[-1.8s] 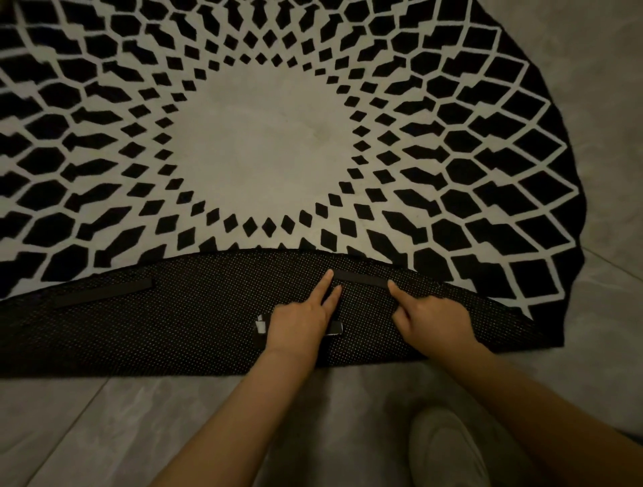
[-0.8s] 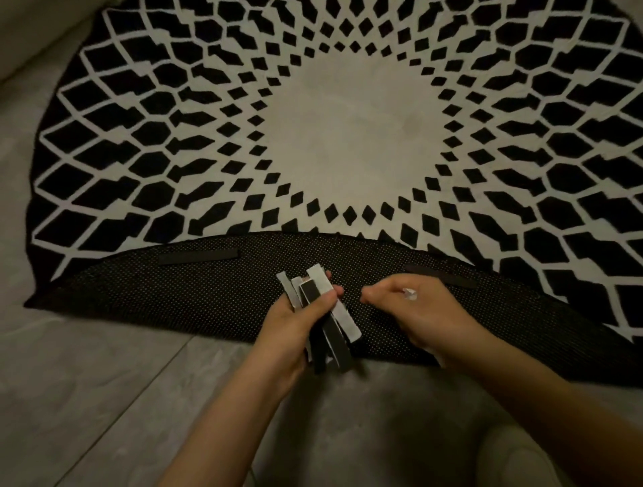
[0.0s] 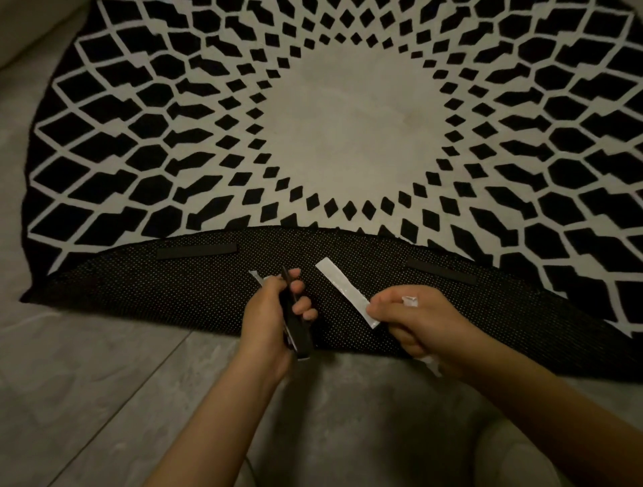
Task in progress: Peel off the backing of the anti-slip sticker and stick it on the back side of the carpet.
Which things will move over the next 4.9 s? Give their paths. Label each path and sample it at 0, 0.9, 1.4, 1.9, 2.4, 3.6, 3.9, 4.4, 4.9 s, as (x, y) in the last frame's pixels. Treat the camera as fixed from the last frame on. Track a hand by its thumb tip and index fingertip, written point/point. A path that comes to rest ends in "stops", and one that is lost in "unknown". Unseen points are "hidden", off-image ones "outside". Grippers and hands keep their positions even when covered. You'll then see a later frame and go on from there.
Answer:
bunch of anti-slip sticker strips: (291, 316) (324, 295) (331, 299) (337, 302) (313, 338) (231, 280) (283, 268) (303, 330) (288, 365)
black anti-slip sticker strip: (348, 292) (370, 320) (369, 328) (364, 330) (383, 349) (288, 272) (340, 277) (415, 272) (398, 272)
crumpled white backing papers: (411, 303) (416, 291) (409, 289) (407, 286) (402, 321) (448, 262) (441, 326) (464, 283) (430, 298)
left hand: (291, 271)/(303, 271) (366, 294)/(362, 288) (369, 300)/(361, 295) (371, 305)/(364, 300) (368, 307)/(357, 318) (249, 258)/(256, 270) (305, 248)/(307, 262) (341, 290)/(337, 301) (311, 319)/(311, 344)
right hand: (368, 309)/(368, 317) (366, 286)/(357, 272) (371, 288)/(366, 286) (367, 298)/(370, 294) (368, 311)/(369, 304) (430, 212)/(427, 214) (385, 243)/(376, 248) (422, 279)/(418, 282) (399, 286)/(396, 296)

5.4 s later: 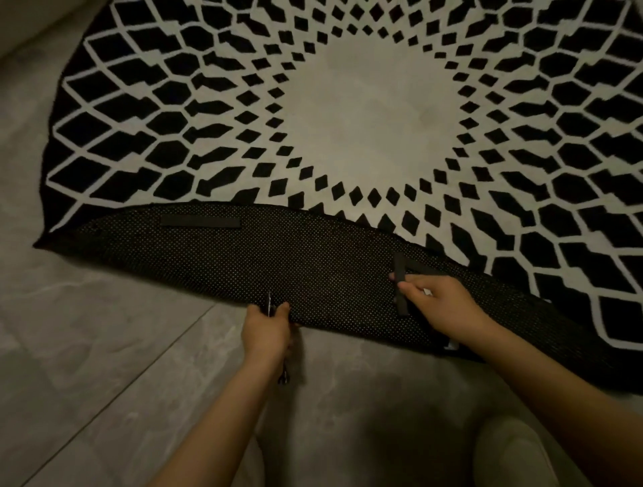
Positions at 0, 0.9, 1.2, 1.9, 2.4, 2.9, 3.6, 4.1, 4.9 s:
round black-and-white patterned carpet: (364, 159) (341, 157) (341, 158) (350, 155) (349, 143) (344, 156) stops
bunch of anti-slip sticker strips: (275, 331) (203, 308) (189, 250) (324, 236) (242, 196) (213, 272) (299, 301) (319, 290) (320, 271)
black anti-slip sticker strip: (401, 284) (320, 315) (368, 270) (439, 246) (458, 227) (419, 215) (372, 212) (365, 216) (373, 211)
crumpled white backing papers: (427, 291) (343, 334) (401, 320) (461, 288) (480, 252) (451, 236) (413, 258) (403, 262) (410, 261)
left hand: (282, 300)/(275, 306) (221, 279)/(210, 281) (208, 256)/(194, 268) (346, 228)/(341, 224) (256, 201)/(234, 200) (228, 268)/(216, 270) (311, 278)/(320, 246) (336, 273)/(357, 227) (332, 261)/(358, 222)
right hand: (400, 282)/(390, 287) (317, 319)/(313, 331) (368, 275)/(354, 282) (427, 266)/(413, 276) (447, 242)/(445, 239) (427, 225)/(419, 218) (383, 206)/(384, 205) (375, 214)/(379, 210) (392, 207)/(394, 201)

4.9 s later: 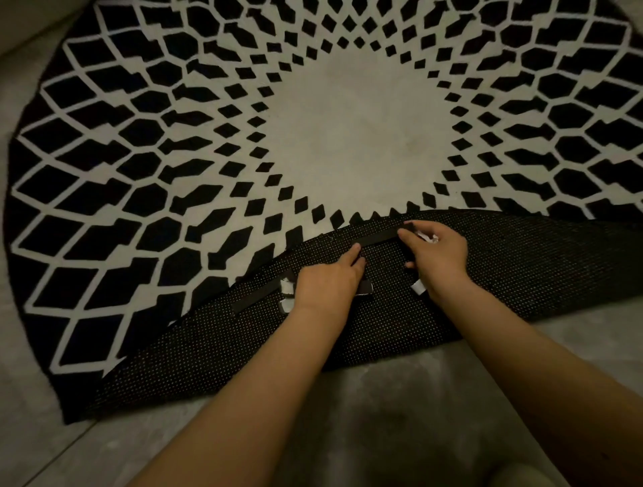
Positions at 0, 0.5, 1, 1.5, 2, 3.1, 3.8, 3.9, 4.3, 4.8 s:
bunch of anti-slip sticker strips: (323, 293) (326, 291) (323, 292) (312, 294) (324, 305) (268, 305) (296, 283) (292, 278) (311, 303) (314, 301)
black anti-slip sticker strip: hidden hidden hidden hidden hidden (347, 269) (352, 295) (348, 299) (354, 302) (354, 300)
crumpled white backing papers: (420, 285) hidden hidden hidden (433, 310) (418, 299) (413, 295) (409, 295) (419, 280) (414, 283)
left hand: (337, 283)/(365, 242) (338, 285)/(366, 241) (337, 287)/(366, 242) (326, 282)/(351, 242) (327, 273)/(341, 259) (264, 246)/(273, 256) (333, 288)/(332, 274) (329, 287)/(333, 265) (348, 309)/(351, 318) (351, 309)/(355, 313)
right hand: (402, 227)/(404, 221) (379, 267)/(363, 230) (401, 261)/(385, 220) (427, 260)/(422, 219) (412, 234)/(394, 241) (371, 291)/(366, 304) (369, 306)/(372, 310) (363, 308)/(364, 311) (370, 284)/(366, 275) (370, 288)/(368, 278)

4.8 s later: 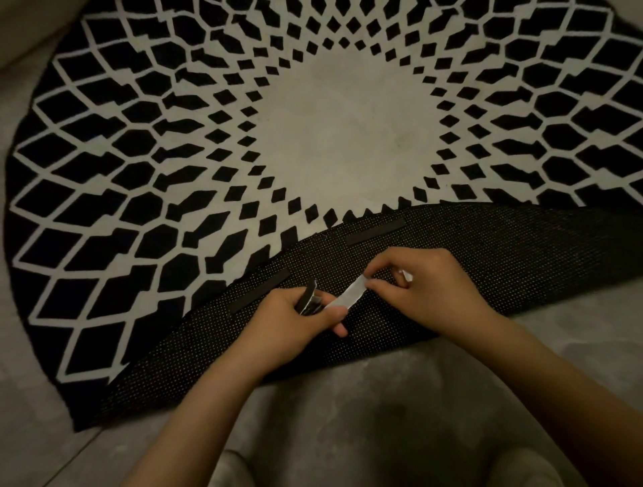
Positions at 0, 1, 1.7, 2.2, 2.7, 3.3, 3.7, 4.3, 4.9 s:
bunch of anti-slip sticker strips: (308, 299) (308, 297) (280, 276) (304, 286) (307, 287) (288, 311) (295, 306) (279, 310) (243, 314)
black anti-slip sticker strip: (348, 296) (347, 293) (335, 305) (340, 316) (339, 287) (352, 305) (366, 307) (327, 269) (303, 266)
crumpled white backing papers: (406, 276) (409, 277) (401, 290) (395, 291) (409, 335) (403, 274) (392, 284) (418, 311) (478, 257)
left hand: (345, 305)/(349, 309) (342, 301)/(343, 307) (327, 277)/(332, 267) (341, 285)/(344, 289) (341, 278)/(344, 281) (327, 263)/(343, 277) (345, 286)/(348, 296) (308, 272)/(323, 286) (264, 273)/(277, 280)
right hand: (363, 283)/(361, 274) (369, 273)/(363, 271) (369, 281)/(368, 274) (364, 278)/(362, 273) (361, 254)/(352, 278) (358, 273)/(359, 277) (348, 292)/(347, 294) (395, 246)/(408, 259) (490, 204)/(501, 218)

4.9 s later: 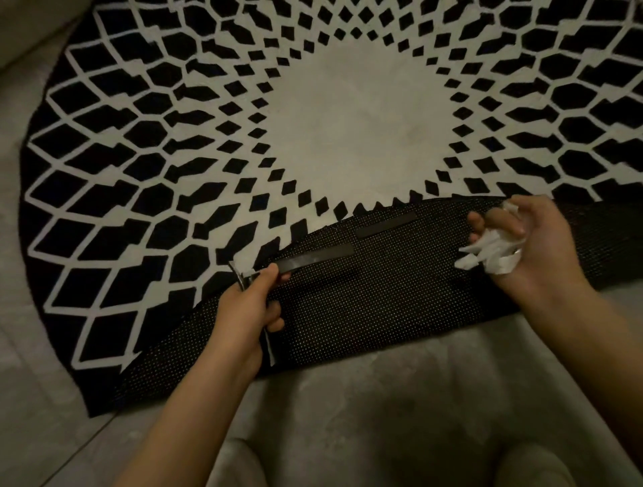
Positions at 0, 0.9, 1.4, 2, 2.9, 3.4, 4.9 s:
round black-and-white patterned carpet: (350, 163) (350, 163) (350, 163) (350, 163) (326, 181) (335, 179) (402, 167)
bunch of anti-slip sticker strips: (254, 304) (280, 274) (347, 348) (322, 376) (265, 285) (276, 275) (229, 260)
black anti-slip sticker strip: (313, 258) (365, 275) (442, 205) (472, 250) (428, 240) (466, 258) (482, 236)
crumpled white backing papers: (492, 250) (459, 325) (494, 288) (510, 316) (479, 286) (508, 313) (533, 270)
left hand: (275, 264)/(288, 271) (323, 263)/(324, 257) (390, 347)/(389, 289) (322, 374)/(354, 352) (306, 290)/(256, 240) (316, 288)/(274, 233) (231, 264)/(223, 268)
right hand: (506, 197)/(517, 211) (395, 258)/(395, 285) (468, 217)/(486, 233) (494, 260)/(488, 265) (451, 251)/(451, 252) (490, 274)/(498, 289) (505, 232)/(511, 236)

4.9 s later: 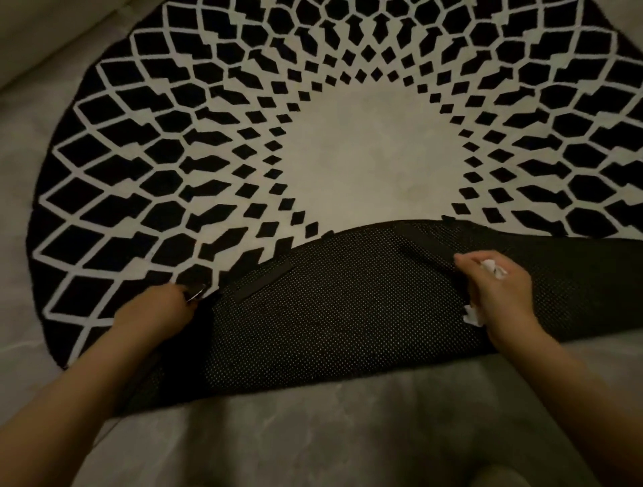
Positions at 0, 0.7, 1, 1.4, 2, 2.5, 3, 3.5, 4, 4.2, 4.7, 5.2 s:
bunch of anti-slip sticker strips: (194, 294) (233, 301) (328, 353) (327, 334) (340, 315) (344, 311) (347, 307) (353, 295) (351, 291) (353, 292) (310, 303) (300, 307)
black anti-slip sticker strip: (434, 260) (391, 242) (374, 239) (370, 241) (372, 238) (378, 238) (378, 238) (378, 240) (381, 237) (389, 235) (384, 237) (384, 237)
crumpled white backing papers: (482, 291) (449, 257) (434, 251) (429, 250) (430, 248) (434, 250) (430, 233) (404, 240) (439, 249) (450, 254) (449, 317) (375, 314)
left hand: (195, 299)/(188, 303) (246, 291)/(244, 291) (347, 334)/(352, 291) (346, 320)/(349, 280) (348, 301)/(367, 260) (354, 296)/(370, 262) (361, 304)/(366, 278) (353, 302)/(371, 270) (357, 294)/(376, 265) (357, 294)/(375, 266) (344, 296)/(336, 272) (304, 278)/(314, 256)
right hand: (455, 255)/(459, 259) (414, 236)/(419, 238) (399, 230)/(403, 234) (393, 228)/(395, 232) (395, 225)/(400, 226) (398, 227)/(405, 224) (399, 226)/(411, 229) (369, 236)/(393, 242) (401, 225)/(430, 233) (423, 225)/(440, 234) (433, 248)/(412, 249) (331, 315)/(331, 320)

